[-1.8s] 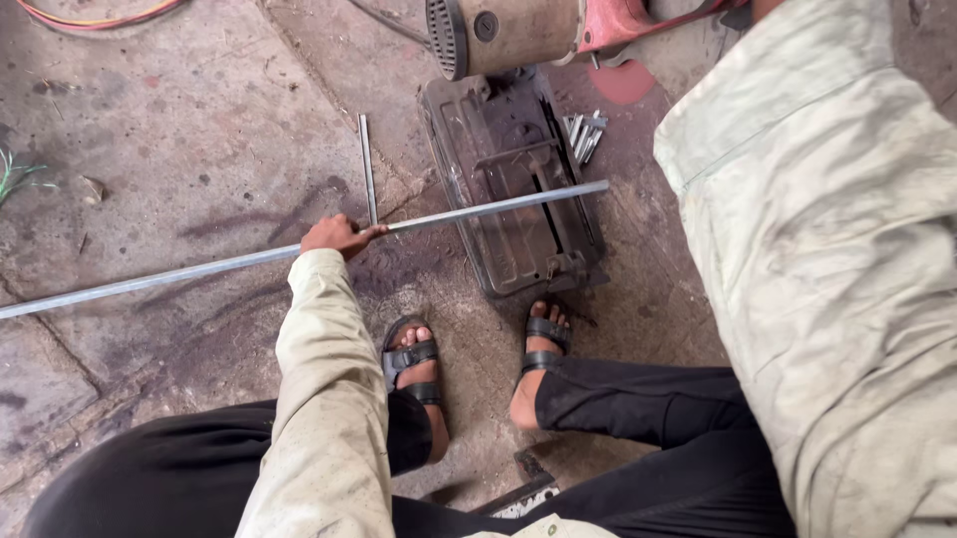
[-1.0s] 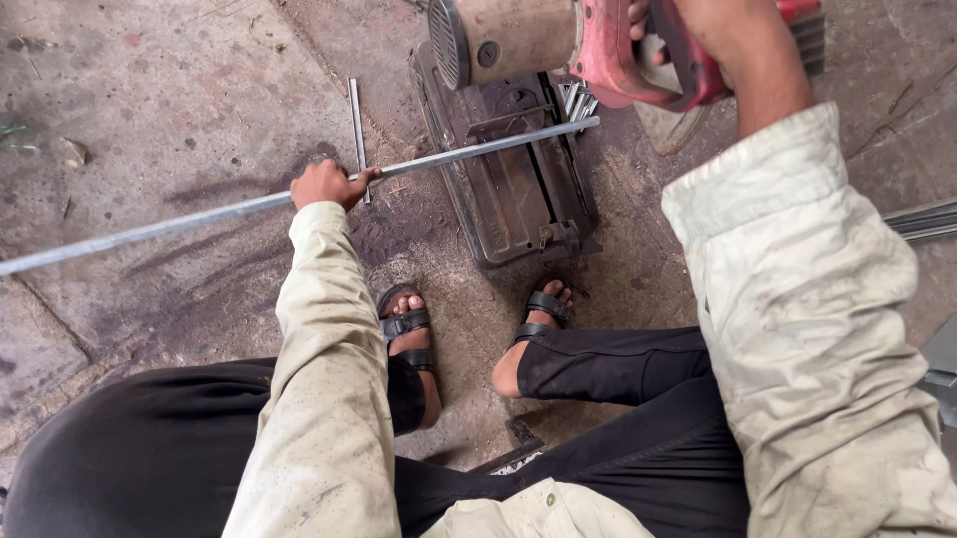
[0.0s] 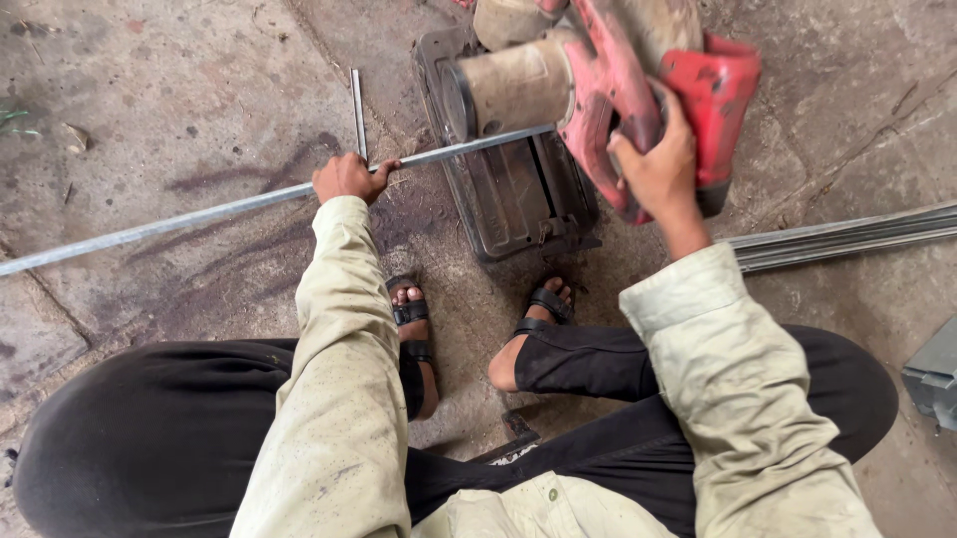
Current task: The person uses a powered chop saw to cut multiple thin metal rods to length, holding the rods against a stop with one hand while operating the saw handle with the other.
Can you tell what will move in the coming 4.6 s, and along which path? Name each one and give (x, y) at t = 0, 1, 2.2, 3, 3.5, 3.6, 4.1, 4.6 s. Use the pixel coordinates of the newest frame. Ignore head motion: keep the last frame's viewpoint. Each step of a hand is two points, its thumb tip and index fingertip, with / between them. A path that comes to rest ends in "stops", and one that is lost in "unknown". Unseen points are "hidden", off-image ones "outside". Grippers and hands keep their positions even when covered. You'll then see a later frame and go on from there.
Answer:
long silver metal rod: (292, 193) (286, 200) (251, 220) (256, 217) (256, 219) (258, 220) (264, 222) (284, 204)
red and beige chop saw: (576, 97) hidden (576, 116) (575, 121) (573, 120) (573, 120) (597, 57) (571, 38)
left hand: (400, 164)/(362, 181) (392, 168)/(357, 185) (388, 183)/(361, 191) (380, 183)/(361, 189) (381, 183)/(360, 188) (381, 183)/(361, 189) (373, 189)/(338, 188) (387, 171)/(357, 189)

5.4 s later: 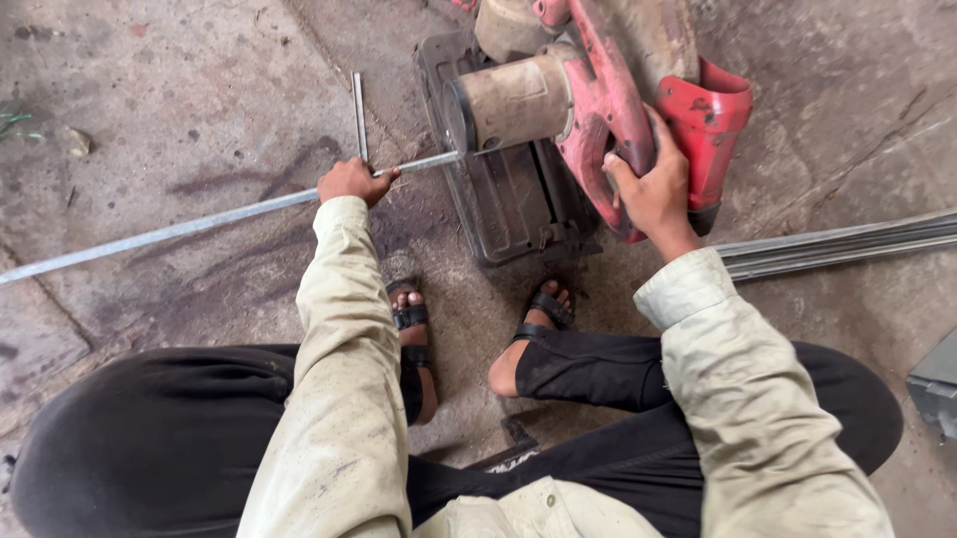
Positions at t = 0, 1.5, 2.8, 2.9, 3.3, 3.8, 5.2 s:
long silver metal rod: (295, 199) (290, 206) (289, 210) (289, 211) (296, 209) (284, 216) (289, 203)
red and beige chop saw: (576, 108) (580, 103) (575, 134) (572, 134) (571, 126) (582, 79) (571, 92)
left hand: (402, 171)/(368, 184) (400, 179)/(365, 186) (394, 185)/(363, 189) (394, 185)/(363, 188) (383, 183)/(351, 194) (344, 198)/(306, 215) (390, 182)/(349, 196)
right hand: (611, 158)/(638, 104) (624, 128)/(649, 77) (603, 183)/(631, 141) (602, 186)/(631, 144) (598, 185)/(630, 141) (623, 97)/(667, 8) (608, 145)/(645, 67)

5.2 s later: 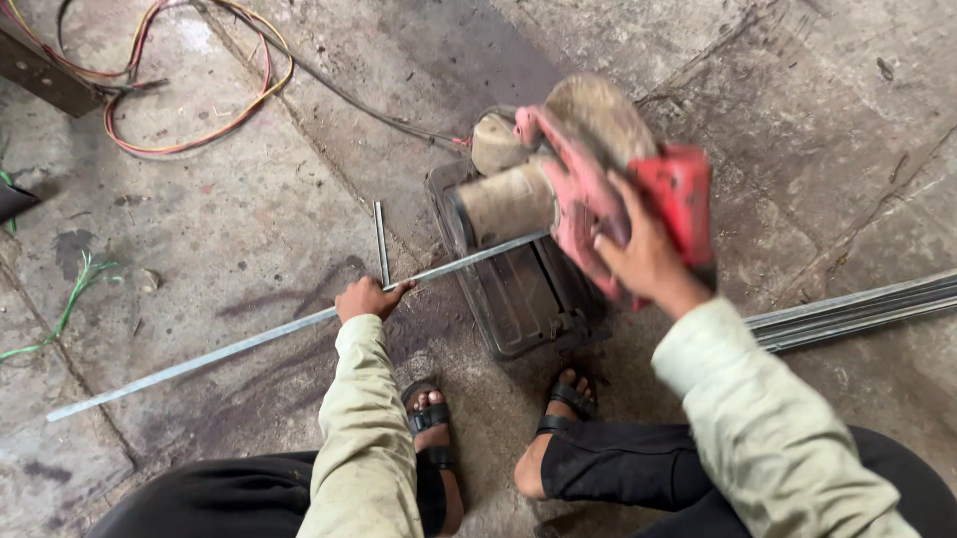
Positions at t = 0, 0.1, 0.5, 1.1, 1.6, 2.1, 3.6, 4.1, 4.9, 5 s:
long silver metal rod: (329, 314) (331, 310) (335, 306) (341, 313) (349, 307) (352, 304) (369, 299) stops
red and beige chop saw: (556, 199) (557, 179) (559, 153) (559, 209) (563, 216) (564, 218) (563, 159) (560, 178) (561, 209) (556, 210)
left hand: (415, 286)/(381, 301) (414, 284)/(381, 298) (418, 278)/(385, 299) (421, 285)/(388, 305) (412, 285)/(391, 292) (388, 290)/(367, 293) (391, 295)/(361, 317) (414, 281)/(383, 301) (413, 281)/(382, 296) (411, 281)/(380, 292)
right hand: (597, 237)/(616, 171) (598, 196)/(615, 125) (595, 127)/(603, 74) (596, 246)/(617, 193) (596, 259)/(619, 216) (596, 261)/(620, 220) (595, 138)/(613, 99) (595, 180)/(615, 118) (595, 256)/(620, 205) (595, 242)/(619, 186)

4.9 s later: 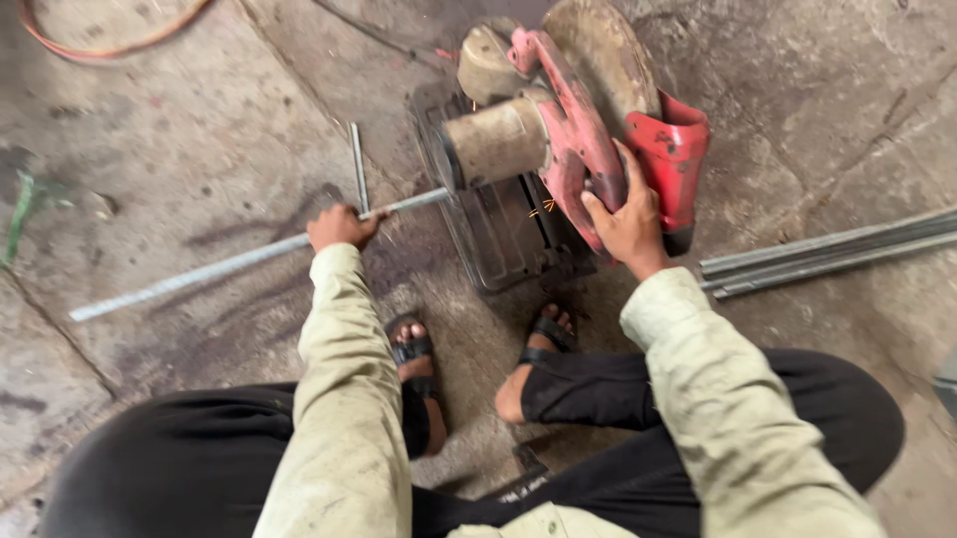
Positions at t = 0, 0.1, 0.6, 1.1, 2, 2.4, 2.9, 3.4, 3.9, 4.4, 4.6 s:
long silver metal rod: (335, 230) (338, 235) (347, 228) (344, 228) (343, 230) (350, 231) (352, 229) (346, 233) (344, 216) (347, 219) (363, 212)
red and beige chop saw: (553, 140) (548, 141) (545, 95) (555, 124) (552, 146) (552, 147) (550, 150) (556, 146) (567, 103) (546, 98) (541, 90)
left hand: (390, 216)/(356, 231) (388, 215)/(354, 226) (386, 221)/(355, 231) (387, 222)/(356, 233) (365, 226)/(343, 230) (355, 231)/(326, 235) (356, 231)/(326, 238) (357, 231)/(334, 234) (367, 215)/(346, 211) (371, 215)/(350, 220) (386, 208)/(364, 215)
right hand: (585, 194)/(616, 140) (586, 178)/(617, 118) (585, 73)/(596, 22) (582, 163)/(603, 89) (581, 199)/(613, 144) (581, 201)/(616, 148) (578, 204)/(615, 151) (584, 191)/(617, 136) (612, 111)/(642, 32) (590, 68)/(602, 51) (586, 53)/(592, 71)

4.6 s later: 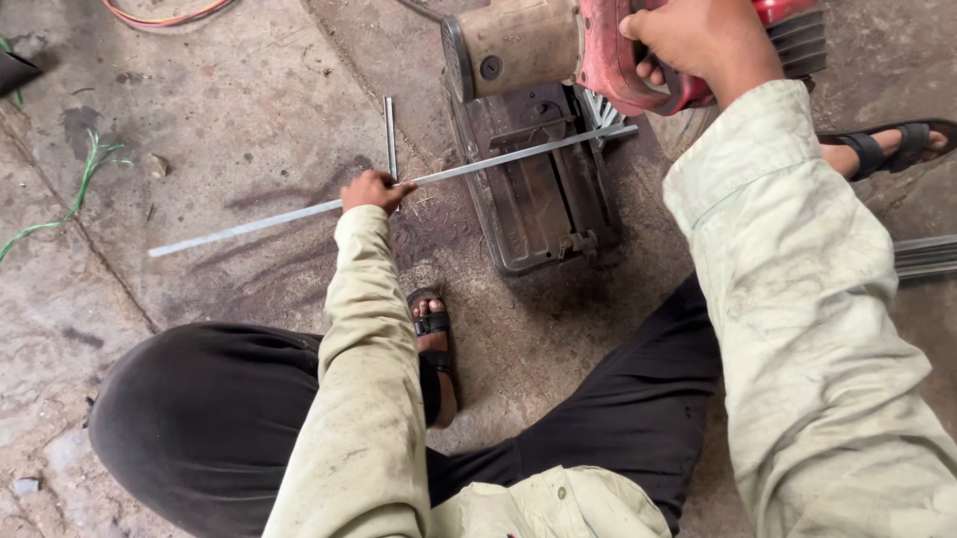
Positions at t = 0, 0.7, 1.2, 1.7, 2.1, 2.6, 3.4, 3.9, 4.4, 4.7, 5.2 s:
long silver metal rod: (393, 190) (390, 187) (391, 186) (395, 194) (390, 192) (390, 203) (396, 197) (399, 199) (393, 203) (405, 192) (425, 177)
red and beige chop saw: (576, 63) (573, 105) (572, 99) (563, 50) (571, 99) (578, 125) (582, 126) (581, 125) (579, 128) (612, 60) (589, 40)
left hand: (416, 186)/(394, 193) (434, 179)/(413, 188) (431, 177)/(414, 185) (426, 190)/(407, 198) (425, 191)/(408, 197) (426, 193)/(406, 196) (428, 191)/(398, 194) (427, 191)/(401, 192) (426, 194)/(402, 193) (401, 200)/(370, 197) (433, 182)/(402, 191)
right hand: (626, 21)/(632, 42) (616, 156)/(651, 94) (614, 146)/(654, 88) (618, 24)/(637, 1) (608, 150)/(642, 97) (606, 182)/(631, 159) (608, 185)/(634, 158) (609, 186)/(630, 161) (606, 186)/(633, 159) (649, 80)/(675, 48) (629, 9)/(640, 11)

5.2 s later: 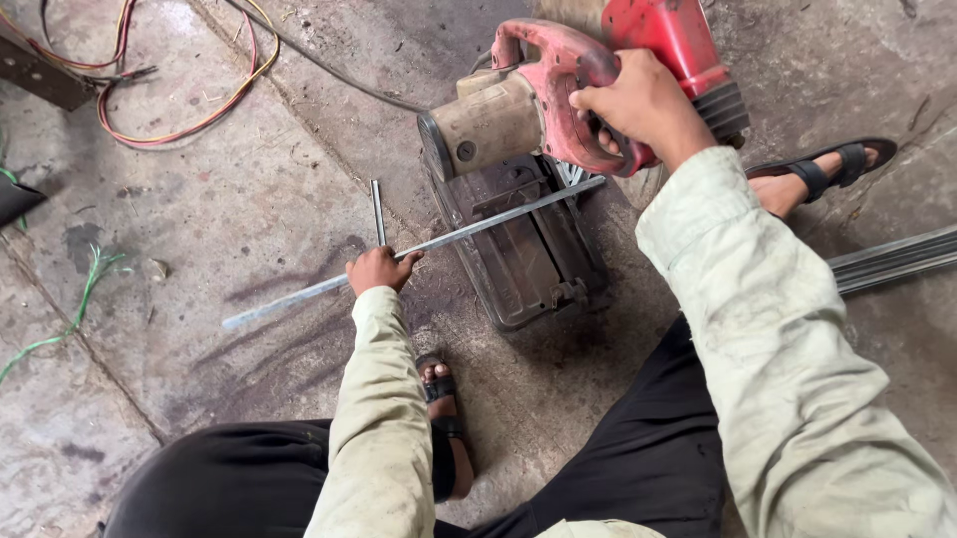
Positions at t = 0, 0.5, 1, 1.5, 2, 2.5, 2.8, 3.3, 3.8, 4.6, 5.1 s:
long silver metal rod: (414, 251) (416, 257) (411, 258) (420, 257) (414, 258) (416, 258) (416, 260) (417, 261) (420, 261) (408, 271) (415, 272)
red and beige chop saw: (546, 127) (555, 170) (559, 178) (553, 126) (558, 172) (556, 186) (555, 190) (556, 192) (555, 194) (557, 197) (556, 168)
left hand: (422, 256)/(393, 266) (425, 260)/(396, 277) (425, 259)/(398, 272) (425, 261)/(394, 273) (421, 261)/(395, 273) (426, 263)/(397, 275) (426, 263)/(397, 274) (428, 260)/(402, 272) (427, 264)/(401, 272) (428, 267)/(406, 276) (405, 279)/(380, 287)
right hand: (577, 100)/(587, 100) (595, 199)/(610, 188) (594, 228)/(613, 208) (587, 94)/(592, 93) (594, 196)/(604, 192) (590, 227)/(600, 220) (591, 234)/(604, 228) (591, 242)/(601, 230) (591, 241)/(606, 238) (592, 252)/(606, 246) (597, 180)/(602, 173)

